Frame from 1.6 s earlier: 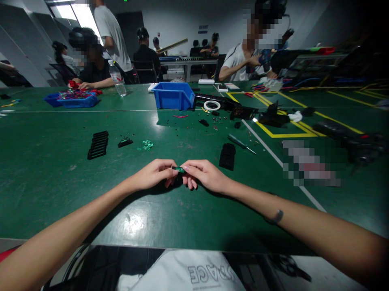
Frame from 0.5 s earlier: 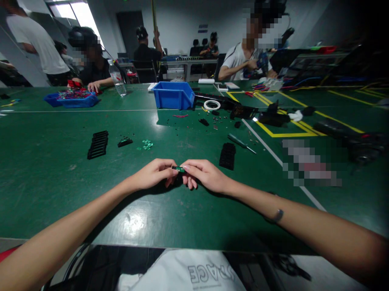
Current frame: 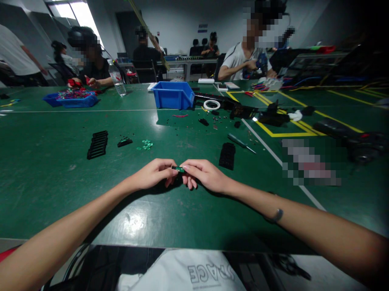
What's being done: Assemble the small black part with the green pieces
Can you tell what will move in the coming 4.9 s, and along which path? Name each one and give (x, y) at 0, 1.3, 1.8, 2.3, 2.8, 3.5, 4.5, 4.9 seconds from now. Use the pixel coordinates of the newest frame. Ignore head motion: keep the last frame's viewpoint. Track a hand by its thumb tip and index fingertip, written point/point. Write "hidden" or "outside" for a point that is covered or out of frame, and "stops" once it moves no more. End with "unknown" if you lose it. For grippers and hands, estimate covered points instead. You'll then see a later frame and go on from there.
right hand: (183, 167)/(181, 176) (183, 170)/(180, 175) (183, 171)/(180, 175) (183, 170)/(180, 175) (182, 174)/(180, 174) stops

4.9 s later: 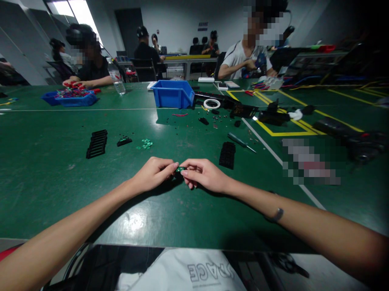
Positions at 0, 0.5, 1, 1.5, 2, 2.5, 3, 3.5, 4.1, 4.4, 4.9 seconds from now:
left hand: (179, 165)/(170, 178) (179, 166)/(171, 177) (180, 167)/(171, 176) (179, 167)/(172, 177) (179, 168)/(171, 177) (179, 166)/(170, 177) (178, 166)/(170, 178) (179, 166)/(169, 178) (178, 165)/(168, 178) (176, 164)/(168, 178) (181, 178)/(179, 172)

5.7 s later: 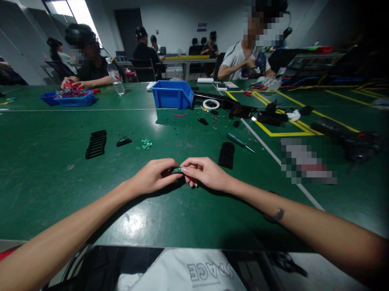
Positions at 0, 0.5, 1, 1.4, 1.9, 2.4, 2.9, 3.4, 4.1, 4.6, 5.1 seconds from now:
small black part with green circuit board: (177, 171) (179, 184) (179, 183) (178, 179) (176, 175) stops
green-handled screwdriver: (239, 142) (236, 141) (232, 129) (202, 159) (203, 163) (202, 165) (200, 169) (199, 174) (199, 171) stops
left hand: (180, 177)/(177, 175) (181, 189)/(181, 186) (181, 188)/(180, 182) (177, 183)/(179, 179) (173, 180)/(178, 176) (171, 179)/(175, 180) (171, 180)/(174, 180) stops
right hand: (181, 171)/(181, 174) (236, 138)/(240, 138) (228, 133)/(233, 112) (196, 164)/(205, 153) (197, 168)/(206, 160) (196, 169)/(201, 162) (199, 175)/(196, 171) (195, 179)/(192, 175) (195, 173)/(194, 169) (198, 169)/(197, 172) (197, 171)/(197, 173)

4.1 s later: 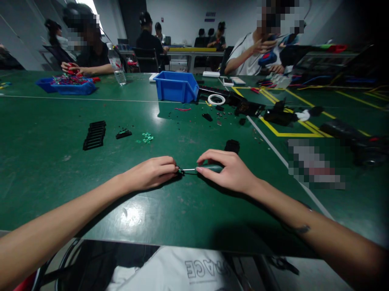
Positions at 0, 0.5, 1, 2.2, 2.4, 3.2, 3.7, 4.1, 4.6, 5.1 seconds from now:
green-handled screwdriver: (205, 168) (204, 168) (203, 169) (203, 166) (200, 162) (188, 156) (183, 151) (193, 156) (202, 173) (202, 174)
right hand: (199, 170)/(198, 166) (202, 166)/(201, 169) (201, 168)/(201, 171) (203, 160)/(204, 164) (196, 150)/(197, 155) (178, 142)/(177, 145) (169, 138)/(167, 144) (186, 145)/(185, 152) (198, 177)/(193, 172) (199, 178)/(195, 174)

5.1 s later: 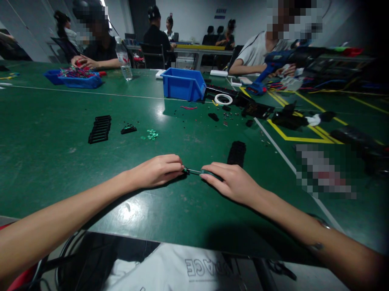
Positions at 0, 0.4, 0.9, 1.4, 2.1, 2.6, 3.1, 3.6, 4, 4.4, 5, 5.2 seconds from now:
small black part with green circuit board: (184, 170) (185, 169) (185, 169) (188, 165) (195, 170) (193, 169) (194, 169) (195, 168) (196, 169) (196, 171) (193, 164) (193, 164)
green-handled screwdriver: (208, 174) (208, 174) (209, 173) (217, 172) (221, 174) (222, 174) (223, 174) (230, 170) (225, 174) (224, 176) (234, 163) (222, 163)
left hand: (181, 175)/(182, 177) (183, 175)/(183, 176) (181, 174)/(183, 172) (185, 174)/(192, 166) (188, 179)/(197, 173) (188, 177)/(196, 170) (189, 177)/(195, 171) (190, 175)/(194, 168) (190, 176)/(195, 170) (190, 178)/(196, 171) (189, 171)/(191, 164) (188, 172)/(192, 162)
right hand: (204, 178)/(199, 173) (204, 176)/(200, 173) (204, 176)/(204, 175) (211, 174)/(209, 173) (214, 178)/(213, 174) (216, 179)/(214, 174) (216, 178)/(213, 175) (222, 173)/(217, 170) (218, 179)/(214, 174) (218, 181)/(215, 175) (225, 165)/(223, 162) (217, 167)/(215, 162)

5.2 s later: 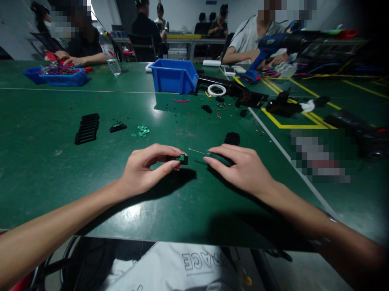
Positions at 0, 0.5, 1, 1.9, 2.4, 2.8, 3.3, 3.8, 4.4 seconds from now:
small black part with green circuit board: (181, 159) (180, 160) (186, 172) (188, 173) (184, 170) (180, 169) stops
green-handled screwdriver: (213, 156) (205, 160) (200, 156) stops
left hand: (176, 168)/(180, 157) (175, 171)/(181, 159) (183, 181)/(186, 171) (188, 183)/(194, 169) (184, 178)/(192, 169) (180, 174)/(189, 164) (182, 174)/(193, 163) stops
right hand: (208, 160)/(206, 155) (203, 163)/(199, 156) (193, 185)/(185, 166) (188, 183)/(183, 171) (184, 180)/(178, 170) (180, 175)/(173, 167) stops

